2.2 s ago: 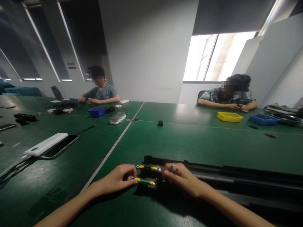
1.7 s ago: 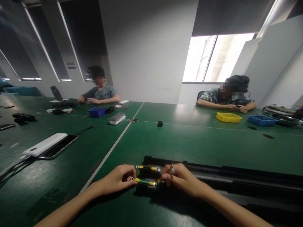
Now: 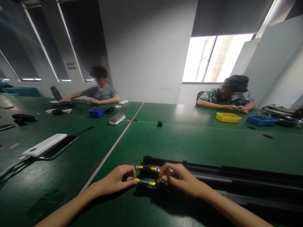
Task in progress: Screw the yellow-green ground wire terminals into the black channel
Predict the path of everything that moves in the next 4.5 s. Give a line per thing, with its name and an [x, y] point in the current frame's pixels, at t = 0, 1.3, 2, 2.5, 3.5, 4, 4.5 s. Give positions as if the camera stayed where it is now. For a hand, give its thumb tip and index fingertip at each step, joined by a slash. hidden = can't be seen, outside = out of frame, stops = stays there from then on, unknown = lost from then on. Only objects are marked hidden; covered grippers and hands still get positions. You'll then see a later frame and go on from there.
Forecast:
right hand: [162, 178]/[162, 179] [165, 169]/[162, 175] [162, 173]/[161, 179] [163, 171]/[161, 176] [161, 177]/[164, 181] [161, 180]/[162, 184] [161, 184]/[161, 186]

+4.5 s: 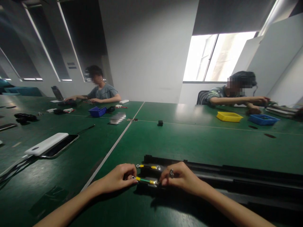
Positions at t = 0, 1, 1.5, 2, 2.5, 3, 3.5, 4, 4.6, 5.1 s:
right hand: [161, 183]/[161, 185] [161, 184]/[161, 185] [162, 183]/[161, 185] [162, 181]/[161, 184] [161, 182]/[161, 186] [161, 180]/[162, 185] [161, 178]/[162, 185] [161, 176]/[163, 184] [163, 169]/[166, 180] [166, 167]/[166, 176]

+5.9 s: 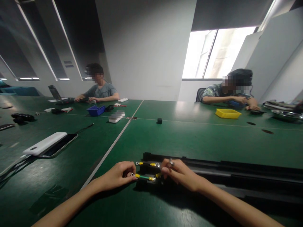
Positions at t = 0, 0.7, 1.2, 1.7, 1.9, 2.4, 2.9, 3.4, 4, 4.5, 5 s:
right hand: [161, 169]/[164, 177] [160, 175]/[161, 180] [160, 177]/[161, 182] [160, 172]/[164, 181] [161, 169]/[165, 177] [162, 166]/[165, 174] [161, 168]/[164, 177] [160, 170]/[163, 177] [160, 173]/[161, 180] [160, 178]/[161, 181] [160, 180]/[160, 182]

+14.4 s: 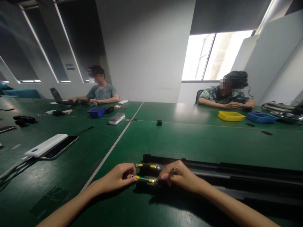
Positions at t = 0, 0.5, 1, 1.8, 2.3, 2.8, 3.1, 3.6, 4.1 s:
small metal screwdriver: [166, 174] [166, 174] [165, 174] [166, 170] [165, 168] [165, 168] [165, 167] [166, 166] [163, 170]
right hand: [160, 176]/[159, 182] [161, 176]/[158, 180] [159, 176]/[157, 180] [164, 163]/[161, 174] [164, 165]/[157, 167] [165, 168]/[165, 176] [164, 164]/[163, 167] [165, 161]/[165, 169] [162, 165]/[164, 173]

